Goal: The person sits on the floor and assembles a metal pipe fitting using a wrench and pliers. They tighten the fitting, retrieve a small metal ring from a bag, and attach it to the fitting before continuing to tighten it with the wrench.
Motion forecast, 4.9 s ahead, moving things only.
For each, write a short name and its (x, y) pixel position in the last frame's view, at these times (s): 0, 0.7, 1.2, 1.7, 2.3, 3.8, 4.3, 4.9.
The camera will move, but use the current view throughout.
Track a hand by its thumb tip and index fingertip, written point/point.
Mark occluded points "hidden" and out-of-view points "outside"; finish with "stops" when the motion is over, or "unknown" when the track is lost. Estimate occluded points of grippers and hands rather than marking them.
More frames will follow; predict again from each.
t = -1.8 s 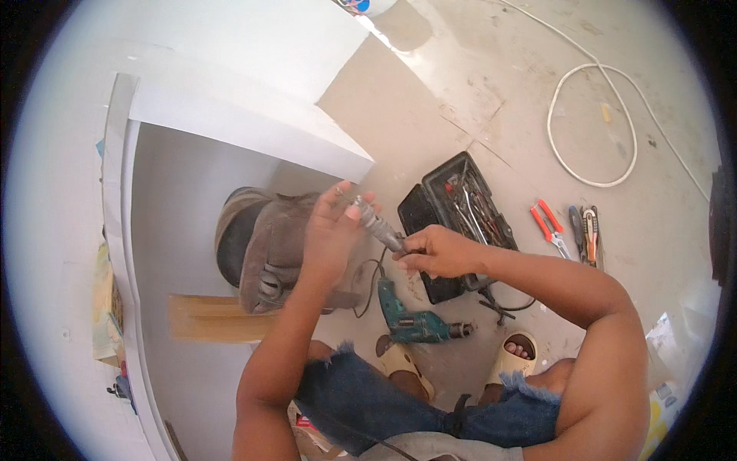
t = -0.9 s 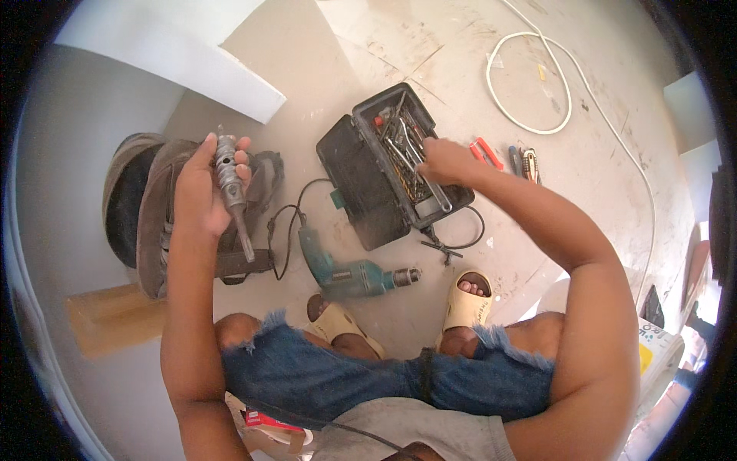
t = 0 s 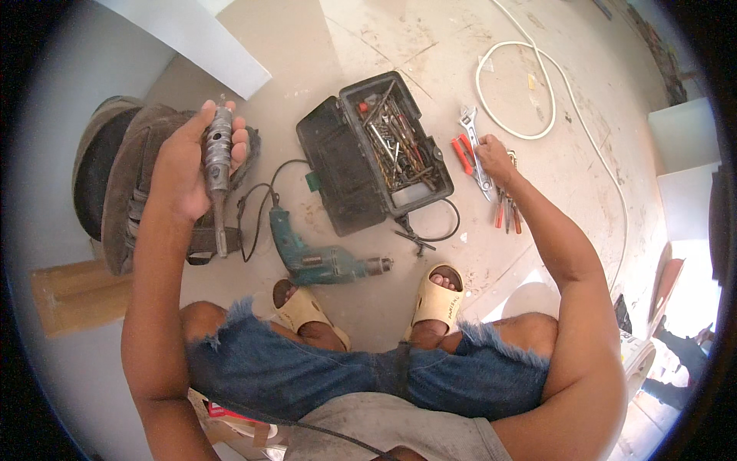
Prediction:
metal hole saw bit with shank: (218, 171) (245, 174) (258, 172) (305, 159) (313, 157) (313, 159) (302, 154) (296, 132)
thin steel drill bit: hidden hidden (402, 154) (332, 133) (326, 131) (324, 136) (402, 169) hidden
left hand: (209, 105)/(230, 109) (247, 105)/(262, 105) (254, 106)/(270, 98) (302, 115)/(314, 99) (307, 118)/(321, 100) (299, 115)/(313, 98) (280, 102)/(285, 97) (283, 115)/(310, 97)
right hand: (475, 147)/(477, 147) (398, 168)/(395, 167) (396, 139)/(390, 142) (333, 129)/(328, 136) (324, 125)/(333, 134) (323, 132)/(327, 138) (391, 167)/(398, 160) (291, 186)/(313, 193)

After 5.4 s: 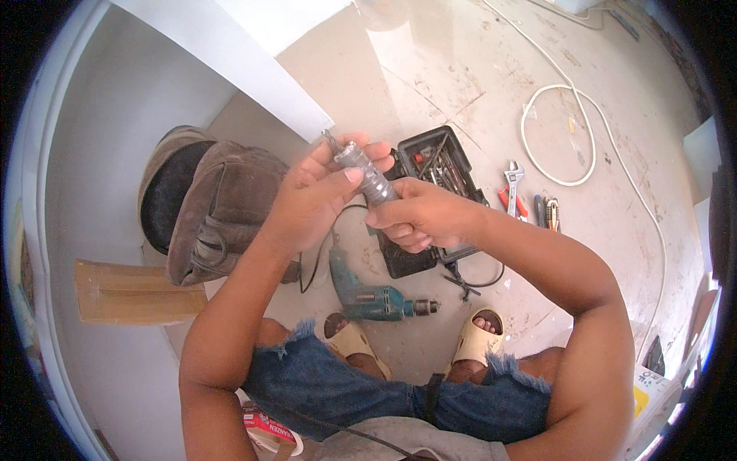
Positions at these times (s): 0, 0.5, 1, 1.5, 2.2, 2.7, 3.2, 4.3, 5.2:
metal hole saw bit with shank: (371, 182) (378, 191) (376, 177) (375, 183) (366, 177) (355, 177) (350, 194) (336, 151) (365, 151)
silver adjustable wrench: (512, 194) (512, 194) (512, 194) (512, 194) (512, 194) (512, 194) (507, 204) (402, 205) (401, 211)
left hand: (360, 153)/(364, 144) (369, 167)/(356, 154) (359, 162)/(356, 149) (363, 165)/(372, 154) (346, 148)/(348, 145) (339, 147)/(363, 149) (341, 167)/(365, 186) (315, 133)/(357, 151) (345, 146)/(364, 194)
right hand: (371, 217)/(383, 220) (379, 225)/(386, 220) (383, 204)/(393, 211) (391, 200)/(394, 219) (381, 164)/(388, 188) (371, 186)/(375, 202) (497, 191)/(509, 197) (395, 202)/(410, 226) (400, 217)/(427, 229)

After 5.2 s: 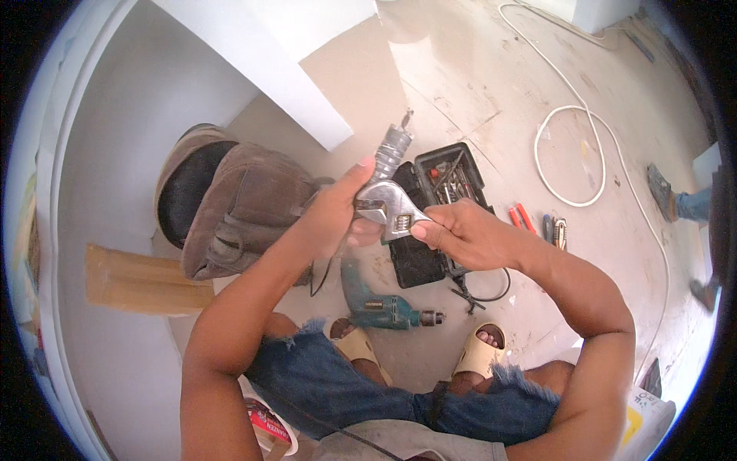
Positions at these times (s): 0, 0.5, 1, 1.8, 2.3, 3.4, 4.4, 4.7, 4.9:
metal hole saw bit with shank: (386, 165) (383, 205) (392, 268) (366, 177) (390, 179) (405, 186) (432, 198) stops
silver adjustable wrench: (417, 224) (423, 255) (457, 263) (531, 257) (540, 260) stops
left hand: (367, 159)/(382, 206) (367, 197)/(394, 234) (380, 261)/(357, 277) (353, 172)/(370, 202) (380, 184)/(391, 213) (393, 187)/(402, 217) (423, 232)/(419, 222) stops
right hand: (415, 229)/(439, 242) (424, 262)/(441, 266) (447, 281)/(468, 271) (519, 247)/(529, 245) (397, 209)/(404, 235) (406, 230)/(417, 229) (442, 191)/(426, 182) (438, 190)/(432, 195) (447, 182)/(434, 182)

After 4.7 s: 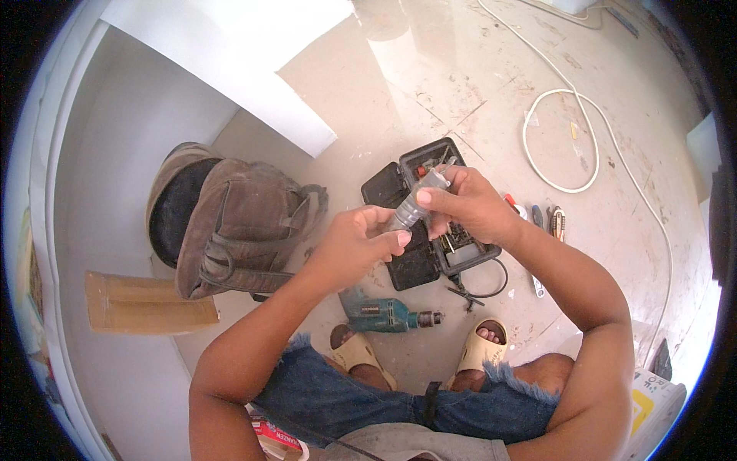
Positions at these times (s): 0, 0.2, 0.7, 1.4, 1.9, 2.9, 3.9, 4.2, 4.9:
metal hole saw bit with shank: (415, 204) (418, 205) (415, 204) (419, 211) (419, 208) (419, 219) (411, 209) (413, 213) (378, 315)
left hand: (407, 236)/(403, 229) (408, 238)/(404, 228) (410, 234)/(399, 222) (405, 228)/(417, 250) (419, 234)/(418, 242) (406, 227)/(396, 262) (400, 205)/(412, 230) (418, 240)/(412, 243) (372, 346)/(355, 321)
right hand: (419, 194)/(416, 197) (427, 184)/(416, 183) (430, 182)/(418, 186) (431, 200)/(410, 184) (422, 189)/(415, 186) (445, 177)/(457, 199) (442, 159)/(443, 175) (439, 168)/(443, 182) (433, 311)/(449, 311)

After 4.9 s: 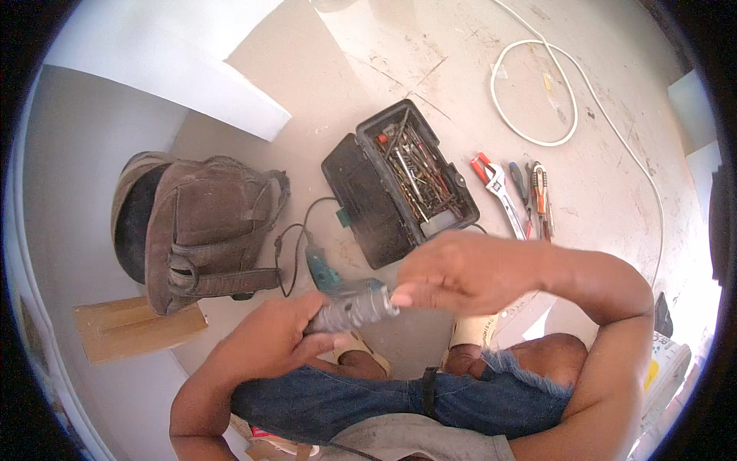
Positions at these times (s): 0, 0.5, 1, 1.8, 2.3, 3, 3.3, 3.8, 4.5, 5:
metal hole saw bit with shank: (343, 312) (357, 377) (344, 191) (292, 190) (310, 210) (328, 218) (328, 208) (342, 218) (350, 221) (324, 240)
silver adjustable wrench: (507, 203) (507, 203) (507, 203) (507, 203) (507, 203) (512, 211) (509, 182) (353, 180) (383, 182) (430, 145)
left hand: (344, 345)/(323, 318) (344, 397)/(326, 372) (322, 204)/(338, 226) (267, 172)/(302, 184) (306, 194)/(321, 206) (341, 235)/(328, 216) (346, 217)/(320, 217) (357, 225)/(328, 221) (365, 227)/(339, 227) (327, 191)/(347, 226)
right hand: (400, 308)/(423, 300) (422, 381)/(433, 366) (354, 237)/(362, 256) (506, 169)/(516, 162) (514, 195)/(526, 198) (507, 205)/(515, 188) (507, 189)/(511, 180) (405, 193)/(416, 194) (410, 213)/(425, 208) (423, 197)/(437, 180)

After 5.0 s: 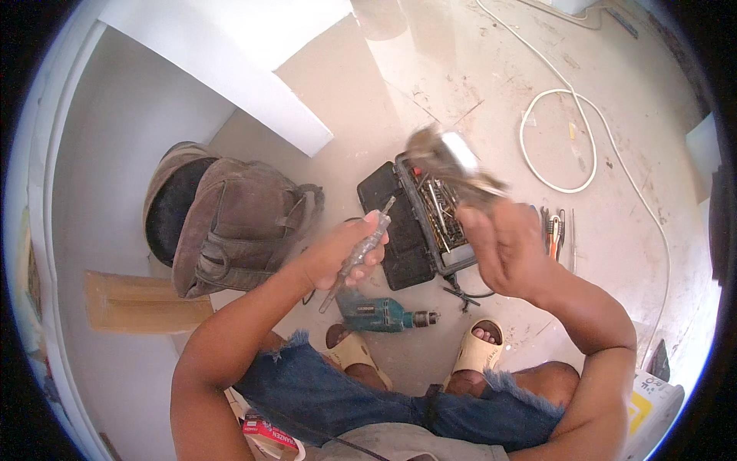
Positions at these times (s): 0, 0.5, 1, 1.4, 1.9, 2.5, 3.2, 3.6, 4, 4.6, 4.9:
metal hole saw bit with shank: (360, 251) (378, 253) (411, 320) (416, 355) (415, 356) (408, 346) (384, 371) (391, 283) (387, 263) (386, 276) (397, 265)
silver adjustable wrench: (474, 179) (526, 205) (527, 244) stops
left hand: (371, 208)/(382, 242) (391, 266)/(377, 248) (413, 342)/(393, 314) (407, 371)/(389, 346) (409, 380)/(388, 349) (404, 348)/(389, 351) (383, 396)/(388, 371) (359, 306)/(367, 269) (389, 287)/(383, 248) (386, 290)/(382, 248) (376, 280)/(373, 259)
right hand: (456, 222)/(469, 210) (523, 210)/(532, 207) (439, 303)/(446, 302) (432, 354)/(453, 365) (433, 357)/(450, 364) (438, 356)/(434, 336) (423, 385)/(441, 370) (437, 293)/(441, 285) (391, 272)/(401, 262) (393, 279)/(404, 268) (439, 257)/(447, 252)

